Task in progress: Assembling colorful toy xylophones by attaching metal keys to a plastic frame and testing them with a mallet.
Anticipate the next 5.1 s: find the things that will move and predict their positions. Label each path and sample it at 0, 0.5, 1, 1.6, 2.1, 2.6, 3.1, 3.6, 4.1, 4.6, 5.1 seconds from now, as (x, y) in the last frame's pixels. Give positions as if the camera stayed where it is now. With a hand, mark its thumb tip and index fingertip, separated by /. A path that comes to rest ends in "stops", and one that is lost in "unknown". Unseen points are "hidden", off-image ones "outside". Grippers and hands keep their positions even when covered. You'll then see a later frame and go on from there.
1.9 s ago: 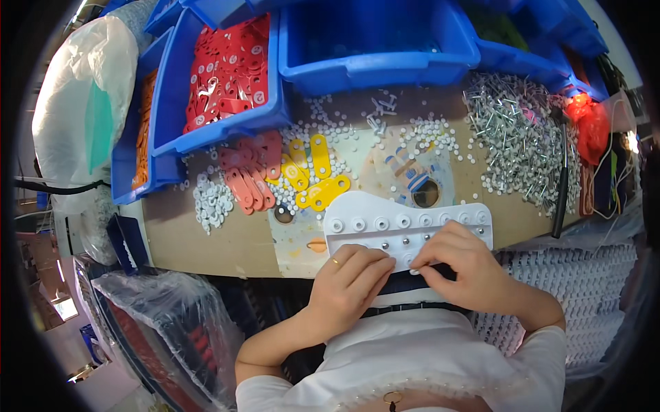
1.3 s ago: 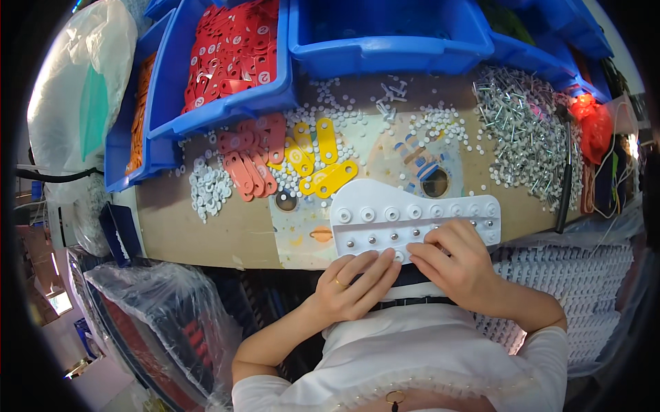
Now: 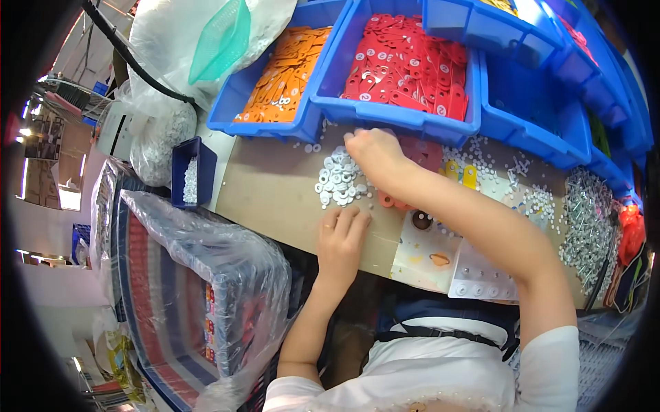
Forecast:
left hand: (360, 222)/(362, 214) (385, 229)/(388, 218) (508, 271)/(521, 263) (502, 275)/(523, 261) (506, 276)/(518, 267) (395, 270)/(396, 262) (351, 198)/(349, 186) (421, 249)/(427, 240) (491, 311)/(513, 296) (497, 305)/(515, 289) (493, 306)/(510, 294)
right hand: (362, 158)/(356, 150) (544, 228)/(545, 223) (529, 270)/(531, 264) (529, 277)/(534, 269) (528, 277)/(537, 272) (516, 275)/(520, 260) (369, 192)/(364, 185) (549, 254)/(549, 246) (523, 300)/(527, 292) stops

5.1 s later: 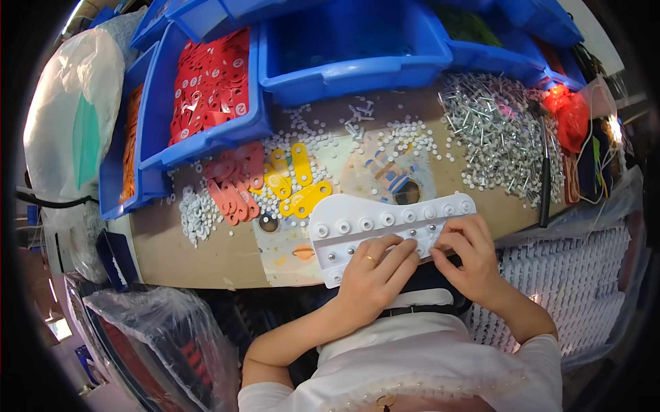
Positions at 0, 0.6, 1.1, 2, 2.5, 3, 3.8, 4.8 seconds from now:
left hand: (403, 272)/(413, 255) (217, 258)/(212, 253) (213, 234)/(208, 230) (368, 210)/(369, 202) (426, 235)/(444, 218) (413, 251)/(429, 230) (207, 237)/(203, 231) (443, 249)/(452, 235)
right hand: (436, 251)/(440, 244) (337, 256)/(319, 251) (214, 220)/(215, 218) (483, 185)/(482, 176) (458, 210)/(458, 203) (461, 216)/(464, 204) (223, 231)/(218, 225) (469, 232)/(468, 226)

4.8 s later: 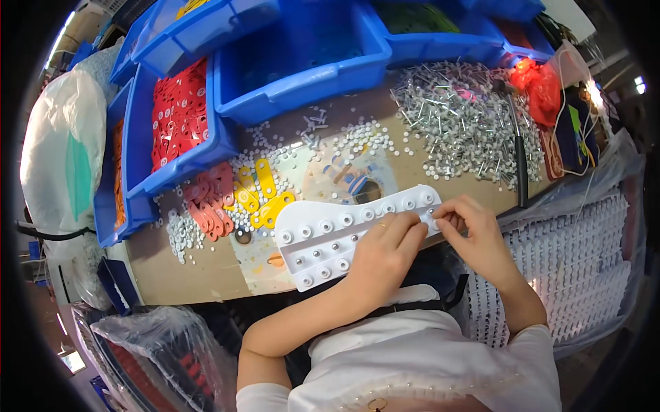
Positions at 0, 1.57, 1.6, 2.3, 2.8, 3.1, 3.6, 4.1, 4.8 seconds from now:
left hand: (414, 243)/(420, 228) (220, 285)/(216, 279) (210, 280)/(207, 274) (195, 244)/(190, 238) (410, 258)/(420, 229) (399, 268)/(415, 238) (370, 254)/(344, 206) (142, 180)/(134, 185) (113, 171)/(111, 169)
right hand: (441, 224)/(439, 217) (442, 231)/(442, 223) (443, 229)/(442, 221) (410, 237)/(404, 230) (443, 215)/(443, 206) (436, 224)/(436, 216) (426, 224)/(424, 210) (312, 177)/(301, 164) (161, 131)/(168, 126)

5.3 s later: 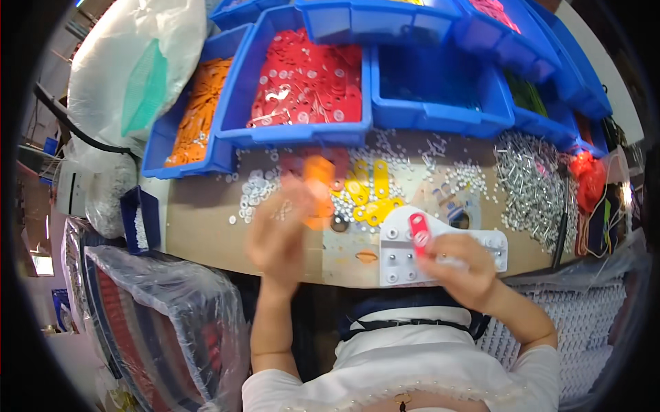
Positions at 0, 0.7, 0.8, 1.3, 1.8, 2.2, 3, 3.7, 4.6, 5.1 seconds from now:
orange key numbered 1: (319, 192) (383, 255) (383, 260) (390, 259) (396, 261) stops
red key numbered 2: (420, 236) (410, 261) (410, 262) (411, 251) (413, 262) stops
blue key numbered 3: hidden hidden hidden hidden hidden hidden (451, 74) (425, 239) (428, 262) (428, 260)
green key numbered 4: hidden hidden hidden hidden hidden hidden (538, 111) (477, 210) (443, 260) (444, 255)
left hand: (291, 206)/(291, 192) (373, 275)/(381, 266) (372, 276)/(381, 269) (377, 282)/(384, 271) (393, 178)/(395, 158) (378, 96)/(381, 93) (432, 80)/(439, 64) (409, 221)/(410, 209) (421, 246)/(421, 238) (420, 250)/(426, 237)
right hand: (430, 264)/(421, 256) (413, 300)/(407, 285) (413, 301)/(409, 286) (405, 288)/(398, 271) (452, 226)/(456, 203) (537, 114)/(538, 108) (538, 109)/(534, 98) (490, 221)/(486, 199) (435, 292)/(445, 278) (428, 292)/(434, 276)

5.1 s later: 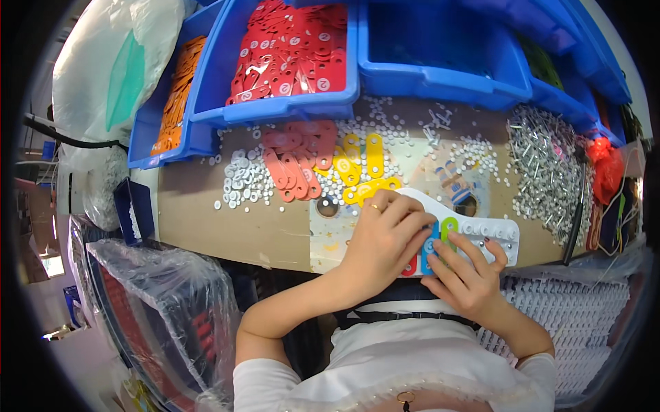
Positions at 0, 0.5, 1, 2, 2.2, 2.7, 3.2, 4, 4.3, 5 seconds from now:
salmon key numbered 5: hidden hidden (298, 169) (471, 248) stops
yellow key numbered 6: hidden (357, 165) (344, 163) (491, 248) (483, 246) (489, 247) stops
pink key numbered 7: (560, 153) (560, 153) (560, 153) (560, 153) (560, 153) (560, 153) (543, 148) (531, 152) (507, 165) (487, 180)
left hand: (422, 233)/(429, 219) (334, 162)/(328, 155) (292, 185)/(295, 173) (463, 235)/(472, 220) (456, 268)/(477, 221) (449, 273)/(473, 230) (520, 183)/(533, 170) (517, 146)/(528, 141) (488, 168)/(498, 158) (474, 172)/(473, 168)
right hand: (429, 279)/(436, 262) (374, 174)/(373, 162) (361, 167)/(366, 152) (477, 276)/(486, 253) (468, 276)/(475, 257) (493, 250)/(496, 238) (540, 157)/(545, 152) (552, 162)/(551, 150) (552, 164)/(555, 153) (579, 148)/(578, 141)

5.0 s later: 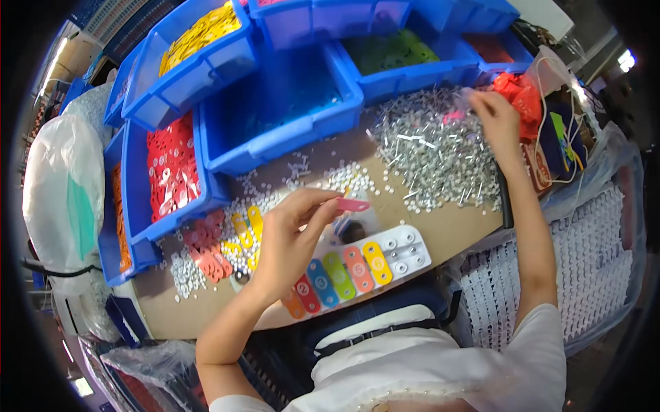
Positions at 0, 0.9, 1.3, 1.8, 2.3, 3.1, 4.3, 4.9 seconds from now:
pink key numbered 7: (351, 205) (391, 257) (384, 262) (378, 242) (395, 255) stops
lavender key: (467, 99) (415, 248) (425, 243) (412, 248) stops
left hand: (332, 206)/(337, 200) (371, 257)/(378, 248) (359, 266)/(371, 253) (361, 268)/(377, 248) (394, 297)/(403, 270) (306, 207)/(307, 201) (293, 275)/(288, 251) (298, 194)/(300, 185)
right hand: (471, 102)/(469, 96) (411, 235)/(409, 229) (442, 250)/(436, 232) (423, 271)/(420, 261) (415, 259)/(407, 248) (326, 166)/(319, 160) (322, 283)/(305, 275) (316, 192)/(315, 184)

